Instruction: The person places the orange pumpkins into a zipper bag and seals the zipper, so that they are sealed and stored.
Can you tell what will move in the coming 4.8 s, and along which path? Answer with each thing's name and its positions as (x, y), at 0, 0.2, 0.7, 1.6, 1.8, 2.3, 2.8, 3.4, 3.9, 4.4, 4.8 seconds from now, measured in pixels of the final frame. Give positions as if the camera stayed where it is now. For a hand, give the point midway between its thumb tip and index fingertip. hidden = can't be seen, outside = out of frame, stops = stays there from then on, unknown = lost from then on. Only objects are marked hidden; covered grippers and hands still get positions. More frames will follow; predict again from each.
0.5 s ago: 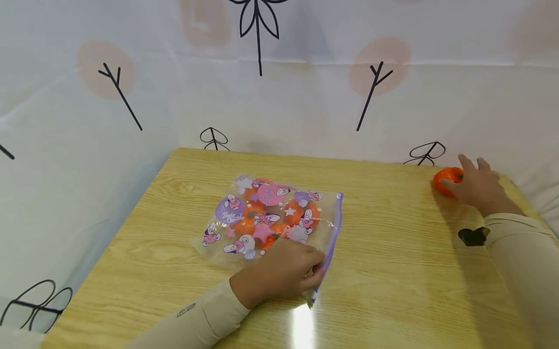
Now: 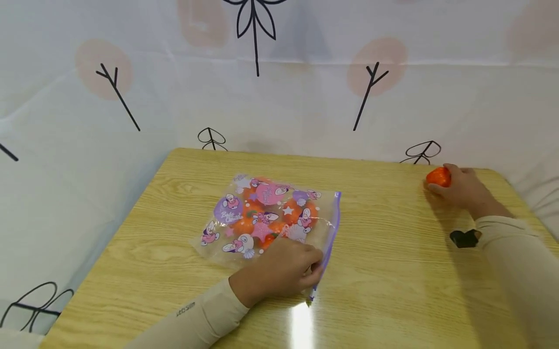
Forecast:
small orange pumpkin: (443, 179) (437, 182) (422, 187) (377, 206) (369, 211) (361, 219) (356, 226) (347, 230) (342, 231) (337, 230) (334, 230)
right hand: (448, 173) (444, 175) (426, 181) (379, 202) (372, 208) (363, 217) (357, 225) (350, 233) stops

